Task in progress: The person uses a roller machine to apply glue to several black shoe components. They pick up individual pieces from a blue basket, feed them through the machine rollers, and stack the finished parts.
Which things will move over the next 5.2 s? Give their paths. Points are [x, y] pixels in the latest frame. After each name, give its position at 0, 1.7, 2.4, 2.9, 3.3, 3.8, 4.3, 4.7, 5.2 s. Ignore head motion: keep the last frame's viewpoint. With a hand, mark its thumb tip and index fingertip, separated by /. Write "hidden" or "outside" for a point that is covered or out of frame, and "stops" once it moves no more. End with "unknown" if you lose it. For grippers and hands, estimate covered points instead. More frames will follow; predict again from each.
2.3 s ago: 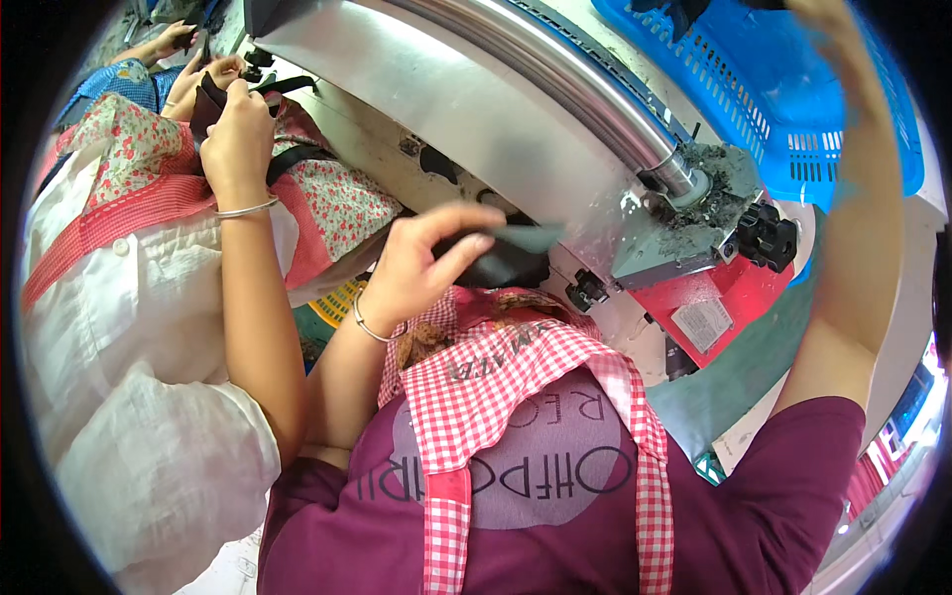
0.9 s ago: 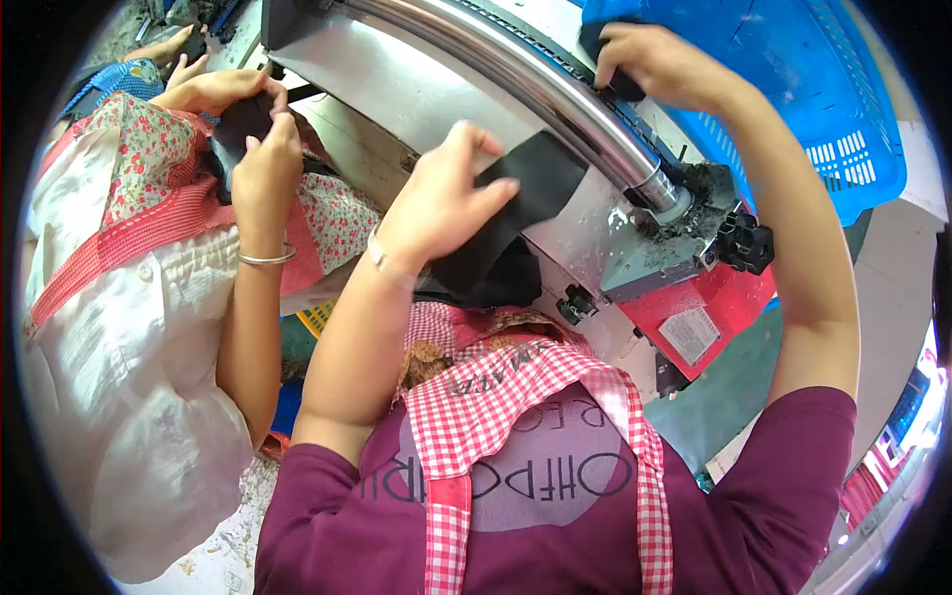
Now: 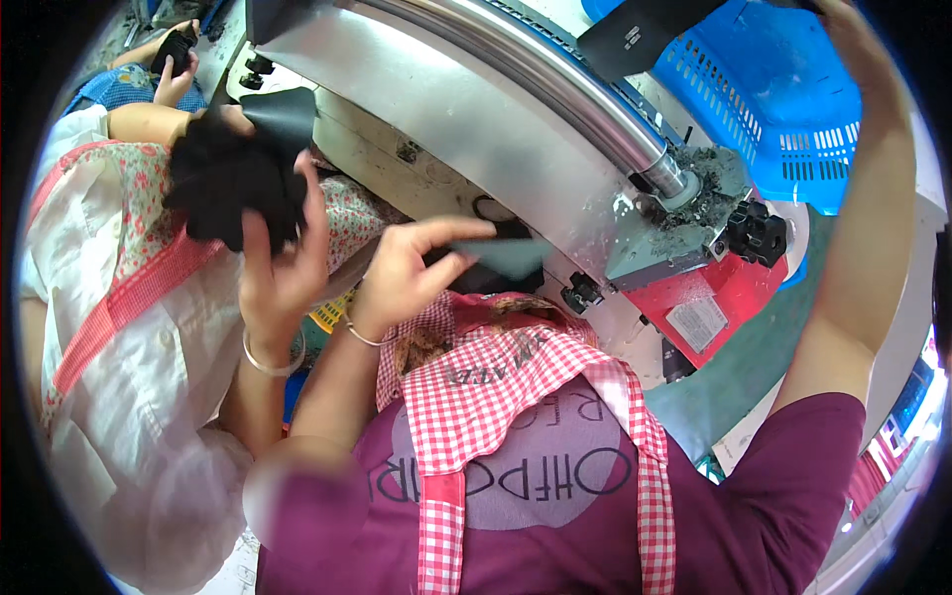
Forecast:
stack of black shoe pieces: hidden [681, 23] [665, 40] [698, 10] [589, 21] [681, 36] [723, 18] [610, 36] [669, 37]
black shoe piece: [503, 257] [622, 34] hidden hidden hidden hidden hidden hidden hidden
black shoe piece: hidden [496, 229] [512, 132] [631, 23] hidden hidden hidden hidden hidden
black shoe piece: hidden hidden hidden [490, 256] [528, 174] [535, 139] [696, 35] hidden hidden
black shoe piece: hidden hidden hidden hidden hidden hidden [506, 264] [515, 188] [538, 148]
left hand: [470, 262]/[485, 228] [490, 233]/[476, 193] [475, 276]/[463, 246] [465, 259]/[483, 239] [542, 149]/[501, 101] [479, 240]/[471, 218] [475, 257]/[495, 237] [506, 178]/[482, 135] [490, 247]/[481, 218]

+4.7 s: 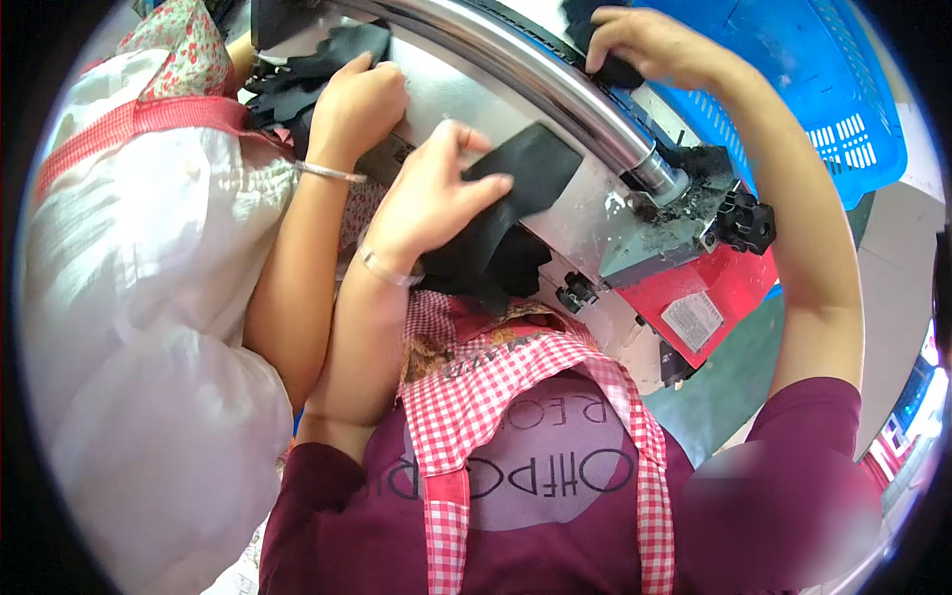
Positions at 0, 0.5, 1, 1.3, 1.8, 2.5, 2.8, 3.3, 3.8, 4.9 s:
stack of black shoe pieces: [599, 42] [655, 38] [722, 32] [615, 35] [629, 54] [812, 43] [893, 243] [909, 319] [897, 353] [756, 270]
black shoe piece: [509, 193] [530, 153] [639, 36] hidden hidden hidden hidden hidden hidden hidden
black shoe piece: hidden hidden [511, 282] [481, 213] [506, 159] hidden hidden hidden hidden hidden
left hand: [499, 183]/[475, 142] [487, 254]/[477, 225] [488, 280]/[489, 271] [460, 204]/[451, 178] [466, 197]/[437, 171] unknown
right hand: [613, 68]/[602, 52] [679, 7]/outside unknown

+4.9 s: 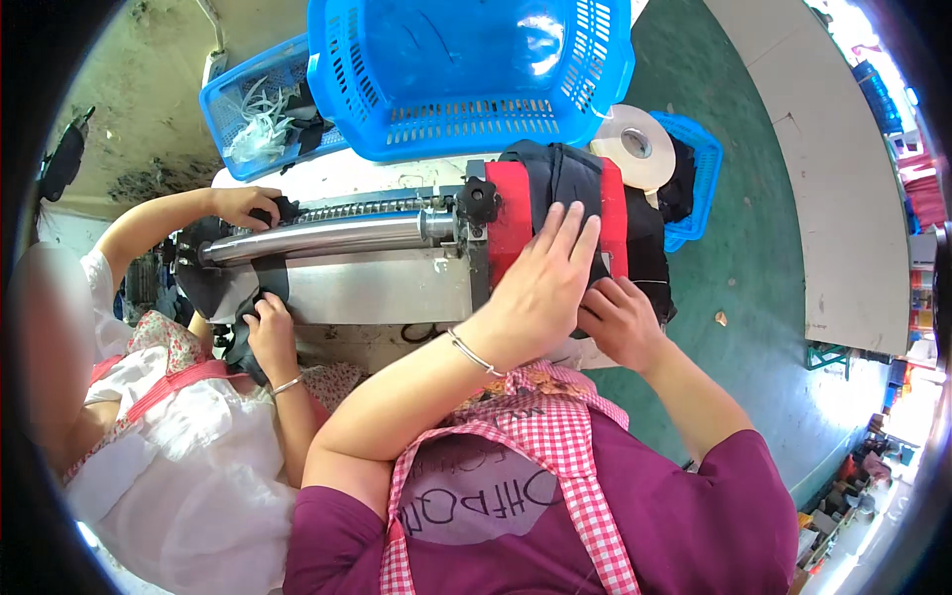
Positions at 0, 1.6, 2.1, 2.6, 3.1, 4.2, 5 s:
stack of black shoe pieces: [568, 201] [572, 233] [570, 238] [570, 238] [565, 269] stops
black shoe piece: hidden hidden hidden hidden hidden [451, 370] [381, 292]
left hand: [561, 280]/[591, 215] [582, 351]/[595, 320] [581, 351]/[592, 326] [577, 348]/[597, 316] [361, 397]/[410, 312] [449, 378]/[441, 350] [368, 289]/[341, 279]
right hand: [587, 327]/[578, 314] [583, 172]/[588, 153] [579, 182]/[589, 160] [584, 195]/[598, 166] [446, 413]/[417, 395] [614, 206]/[584, 184] [377, 216]/[389, 216]

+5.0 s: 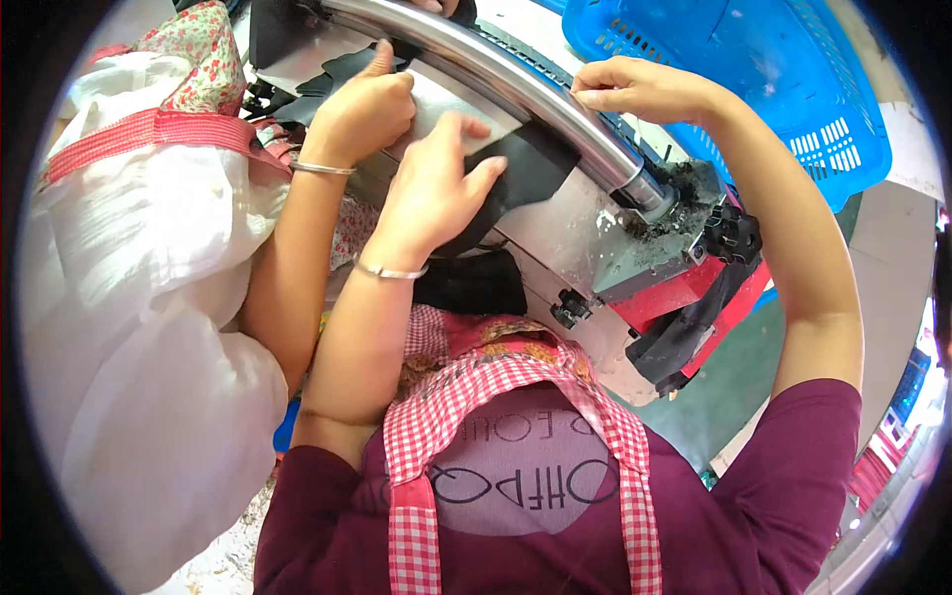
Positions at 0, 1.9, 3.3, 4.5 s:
black shoe piece: [513, 178] [683, 60] hidden hidden
black shoe piece: hidden [487, 261] [622, 55] hidden
black shoe piece: hidden hidden [476, 249] [630, 58]
left hand: [502, 163]/[477, 126] [457, 273]/[459, 268] [460, 246]/[461, 228] [469, 245]/[463, 218]
right hand: [575, 103]/[572, 109] outside [666, 6]/[643, 4] outside

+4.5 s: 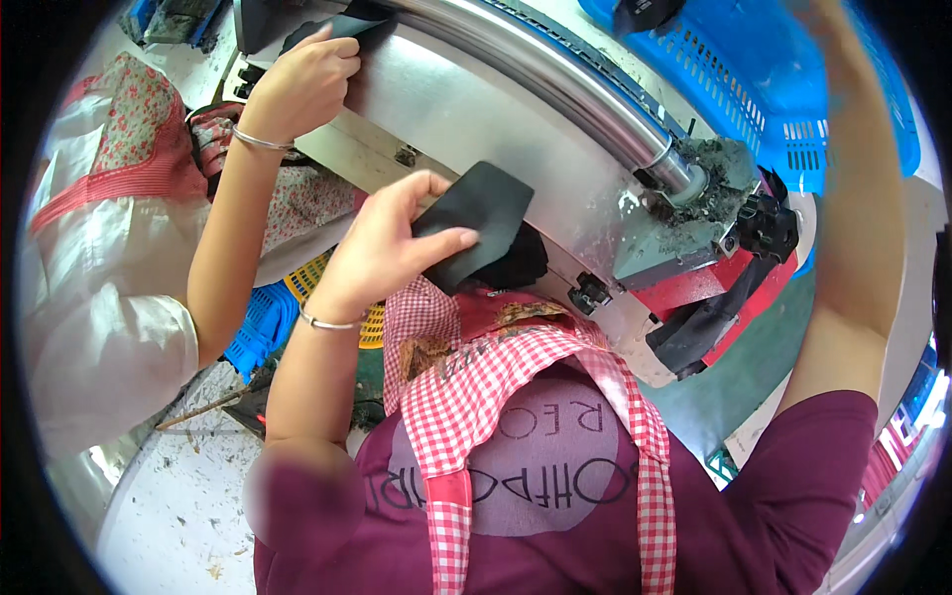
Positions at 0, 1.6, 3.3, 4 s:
black shoe piece: [476, 223] [609, 12] hidden hidden
left hand: [467, 237]/[458, 206] [470, 233]/[465, 193] [458, 242]/[463, 210] [470, 252]/[467, 241]

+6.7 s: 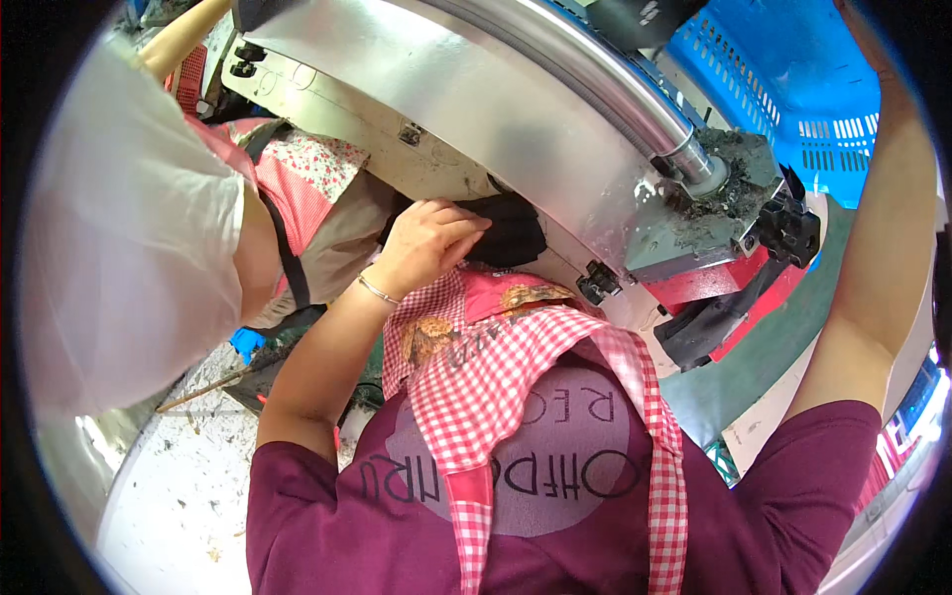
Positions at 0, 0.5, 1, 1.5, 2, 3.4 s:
bunch of black shoe pieces: hidden hidden [628, 41] [680, 23] [636, 8] [666, 16]
black shoe piece: [498, 228] [501, 224] [535, 165] [533, 118] [611, 15] hidden
black shoe piece: hidden hidden hidden hidden [481, 206] [643, 26]
left hand: [479, 242]/[488, 225] [477, 250]/[494, 232] [526, 142]/[504, 106] [488, 241]/[488, 215] [488, 206]/[493, 161] [485, 177]/[472, 161]

